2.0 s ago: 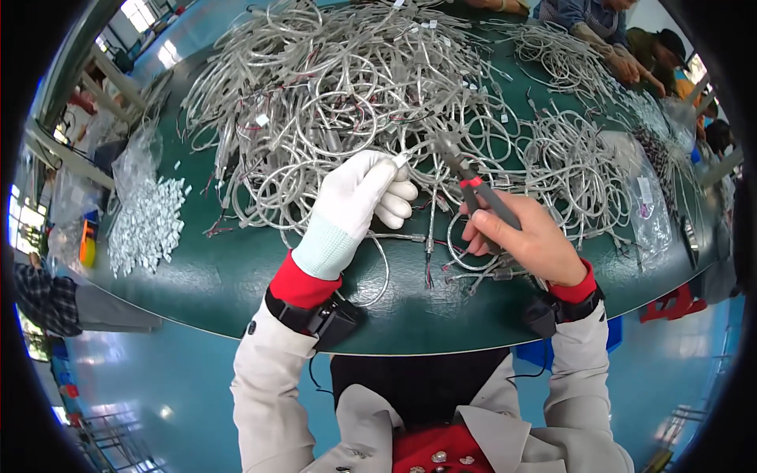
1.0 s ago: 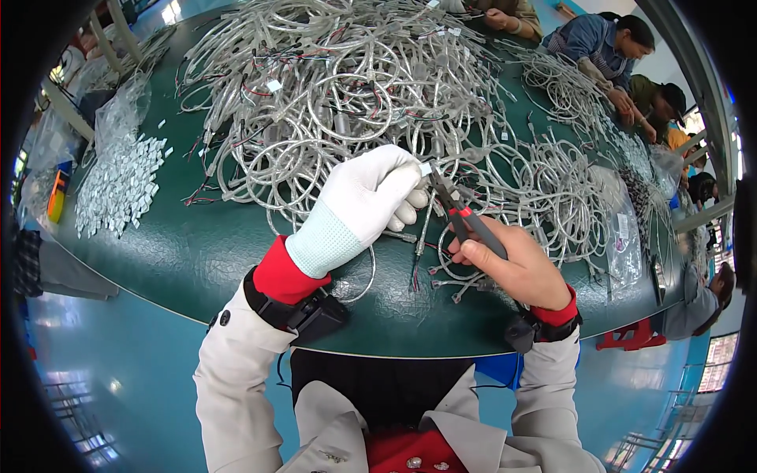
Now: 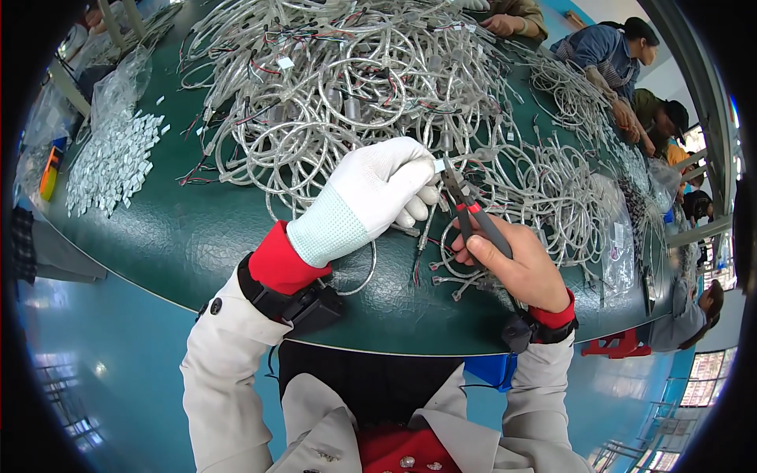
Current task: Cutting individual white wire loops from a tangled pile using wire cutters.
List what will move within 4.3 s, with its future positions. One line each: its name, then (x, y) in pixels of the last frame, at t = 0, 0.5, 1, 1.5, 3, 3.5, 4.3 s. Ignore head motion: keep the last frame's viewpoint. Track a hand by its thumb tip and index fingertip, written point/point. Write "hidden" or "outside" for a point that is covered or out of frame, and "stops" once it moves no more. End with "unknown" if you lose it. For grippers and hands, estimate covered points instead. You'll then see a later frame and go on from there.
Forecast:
red and grey wire cutters: (467, 208) (467, 207) (468, 208) (468, 208) (457, 210) (530, 163) (544, 157)
grey cable with white connector: (459, 163) (456, 162) (456, 160) (455, 159) (453, 162) (452, 185) hidden
left hand: (428, 163)/(433, 178) (427, 161)/(433, 179) (430, 163)/(434, 176) (430, 161)/(433, 175) (420, 160)/(427, 173) (402, 137)/(406, 141) (475, 75)/(478, 87)
right hand: (471, 243)/(463, 233) (470, 243)/(463, 231) (471, 243)/(463, 232) (471, 242)/(463, 230) (459, 235)/(461, 241) (517, 189)/(493, 197) (524, 176)/(508, 173)

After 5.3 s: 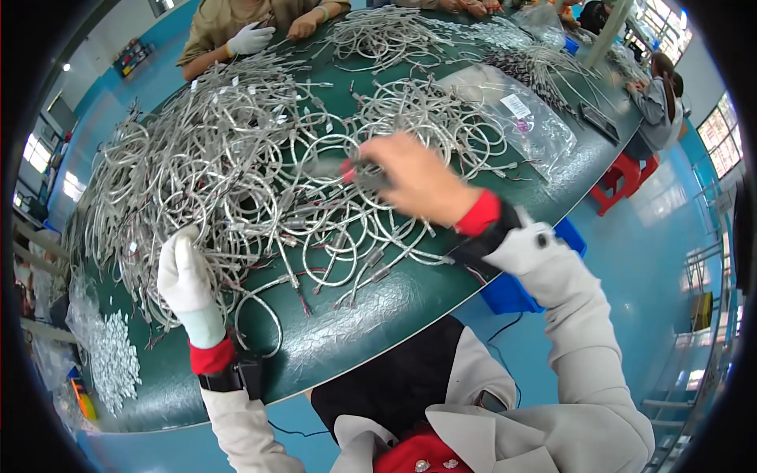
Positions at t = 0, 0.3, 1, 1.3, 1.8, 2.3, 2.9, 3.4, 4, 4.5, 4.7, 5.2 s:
red and grey wire cutters: (349, 170) (331, 194) (452, 91) (298, 256) (344, 229) (356, 85) (320, 52) (294, 123) (287, 144) (278, 212) (280, 230) (280, 227)
bunch of grey looped cables: (341, 248) (347, 235) (378, 227) (378, 227) (378, 227) (378, 227) (378, 227) (378, 227) hidden hidden hidden hidden
grey cable with white connector: hidden hidden hidden hidden hidden hidden (295, 83) (281, 186) (268, 193) (247, 238) stops
left hand: (182, 237)/(192, 229) (182, 241)/(192, 236) (191, 236)/(199, 231) (197, 238)/(206, 231) (198, 243)/(208, 238) (200, 237)/(209, 231) (208, 242)/(216, 234) (265, 244)/(286, 240) (258, 242)/(267, 237) (207, 235)/(217, 229) (208, 236)/(218, 229) (216, 233)/(227, 231)
right hand: (383, 178)/(374, 158) (377, 180)/(367, 169) (450, 128)/(449, 107) (338, 249)/(327, 226) (383, 231)/(373, 207) (360, 124)/(365, 115) (327, 90)/(333, 74) (291, 173)/(288, 165) (274, 195)/(271, 188) (290, 240)/(293, 230) (295, 254)/(298, 241) (296, 252)/(294, 241)

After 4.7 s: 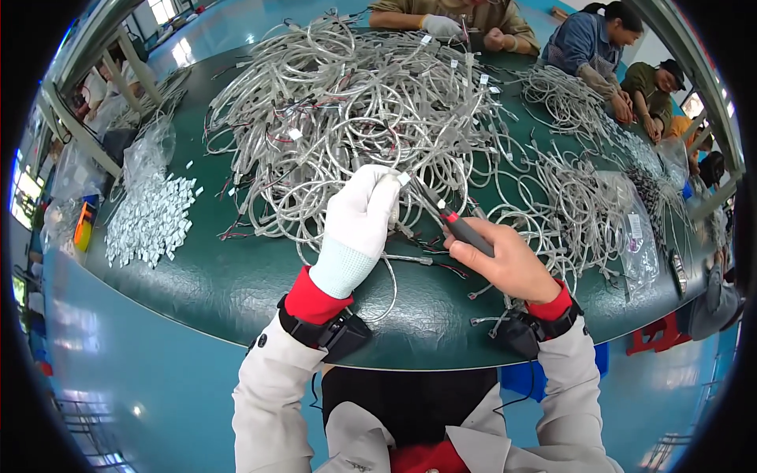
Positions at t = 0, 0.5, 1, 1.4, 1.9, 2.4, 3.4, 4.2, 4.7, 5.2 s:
red and grey wire cutters: (451, 219) (451, 217) (455, 217) (454, 217) (452, 218) (452, 223) (462, 214) (492, 75) (586, 139) (484, 290)
grey cable with white connector: hidden hidden hidden hidden hidden hidden hidden (467, 158) (519, 140) (505, 230)
left hand: (391, 180)/(398, 181) (402, 184)/(408, 188) (404, 187)/(411, 188) (405, 187)/(412, 188) (402, 189)/(411, 189) (402, 190)/(409, 196) (374, 173)/(386, 176) (404, 199)/(407, 188) (419, 218)/(429, 208) (411, 223)/(419, 214)
right hand: (457, 248)/(455, 237) (458, 247)/(450, 234) (462, 246)/(454, 234) (460, 244)/(456, 235) (456, 244)/(453, 243) (452, 247)/(457, 248) (470, 247)/(471, 242) (470, 112)/(478, 108) (567, 167)/(573, 151) (519, 269)/(511, 257)

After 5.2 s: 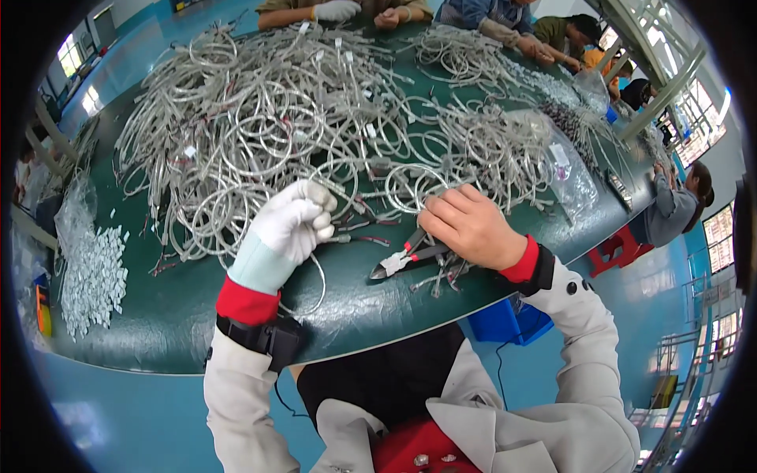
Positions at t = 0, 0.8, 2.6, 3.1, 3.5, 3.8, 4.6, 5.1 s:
red and grey wire cutters: (410, 253) (516, 121) (355, 134) (412, 126) (414, 135) (411, 133) (368, 208) (367, 208)
grey cable with white connector: (414, 189) (450, 200) hidden hidden hidden hidden hidden hidden
grey cable with white connector: hidden hidden (323, 171) (368, 179) (375, 169) (376, 165) (338, 150) (338, 152)
left hand: (316, 208)/(321, 198) (324, 216)/(329, 209) (346, 216)/(351, 228) (349, 219)/(348, 213) (344, 209)/(348, 204) (341, 201)/(347, 200) (306, 182)/(311, 178) (309, 186)/(315, 181)
right hand: (440, 223)/(427, 214) (526, 140)/(526, 116) (324, 177)/(331, 166) (369, 178)/(371, 161) (381, 175)/(382, 161) (384, 174)/(382, 165) (376, 237)/(370, 226) (375, 237)/(371, 230)

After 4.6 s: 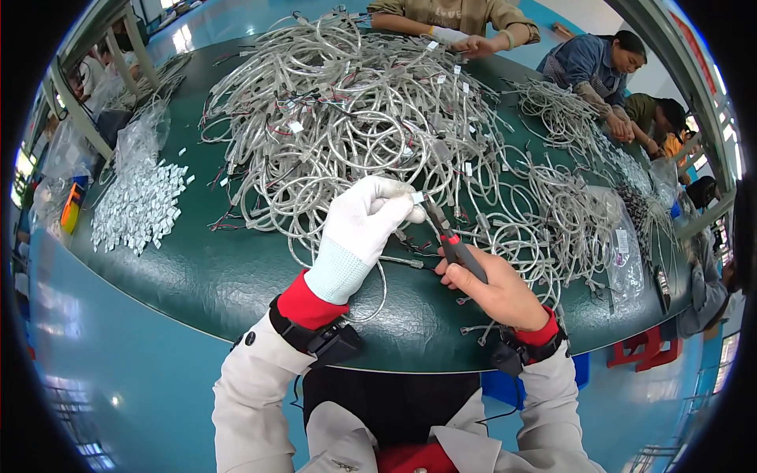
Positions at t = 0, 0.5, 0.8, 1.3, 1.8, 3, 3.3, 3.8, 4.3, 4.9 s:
red and grey wire cutters: (450, 240) (449, 240) (450, 241) (449, 240) (446, 241) (493, 159) (418, 271) (484, 233) (461, 258) (460, 253)
grey cable with white connector: hidden hidden hidden hidden hidden (472, 176) (442, 223) (456, 208) (465, 203) (468, 209)
left hand: (405, 197)/(408, 194) (408, 202)/(412, 199) (407, 202)/(412, 197) (407, 203)/(411, 200) (405, 201)/(410, 197) (406, 221)/(423, 218) (408, 200)/(423, 218) (412, 206)/(416, 221) (414, 202)/(417, 214) (422, 210)/(421, 218)
right hand: (450, 271)/(444, 257) (449, 270)/(443, 261) (450, 268)/(445, 261) (449, 266)/(446, 269) (445, 261)/(453, 272) (480, 192)/(483, 176) (463, 243)/(448, 227) (474, 256)/(472, 237) (463, 290)/(456, 285) (463, 283)/(458, 283)

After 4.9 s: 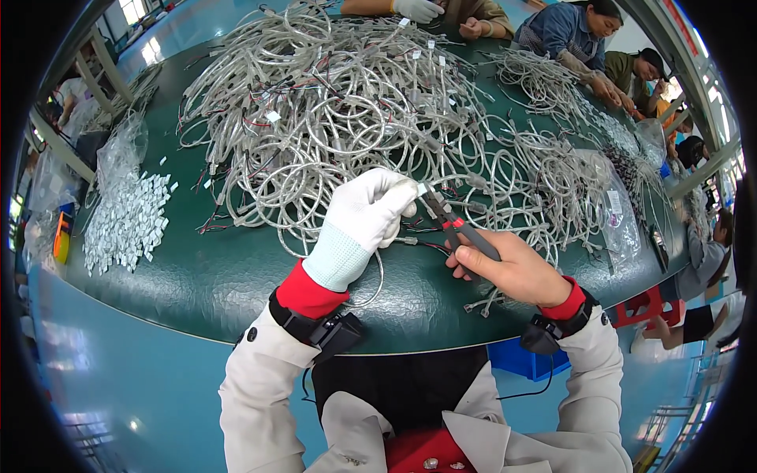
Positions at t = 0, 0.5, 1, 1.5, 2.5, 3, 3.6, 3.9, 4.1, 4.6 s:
red and grey wire cutters: (453, 225) (453, 222) (446, 226) (419, 225) (460, 153) (523, 103) (491, 81) (491, 162) (477, 199) (473, 165)
grey cable with white connector: (457, 179) (454, 176) (455, 179) (433, 197) hidden hidden hidden hidden hidden hidden
grey cable with white connector: hidden hidden hidden hidden hidden hidden (470, 120) (458, 140) (446, 172) (441, 178)
left hand: (409, 184)/(409, 193) (407, 183)/(409, 189) (403, 186)/(404, 194) (383, 184)/(387, 190) (346, 177)/(360, 182) (400, 199)/(413, 193) (398, 194)/(412, 194) (383, 173)/(404, 179) (371, 159)/(393, 171) (402, 178)/(412, 185)
right hand: (459, 254)/(454, 256) (457, 252)/(456, 258) (451, 257)/(452, 261) (429, 251)/(434, 249) (452, 176)/(442, 180) (504, 130)/(501, 132) (476, 115)/(484, 103) (503, 164)/(498, 139) (499, 181)/(484, 164) (498, 164)/(487, 144)

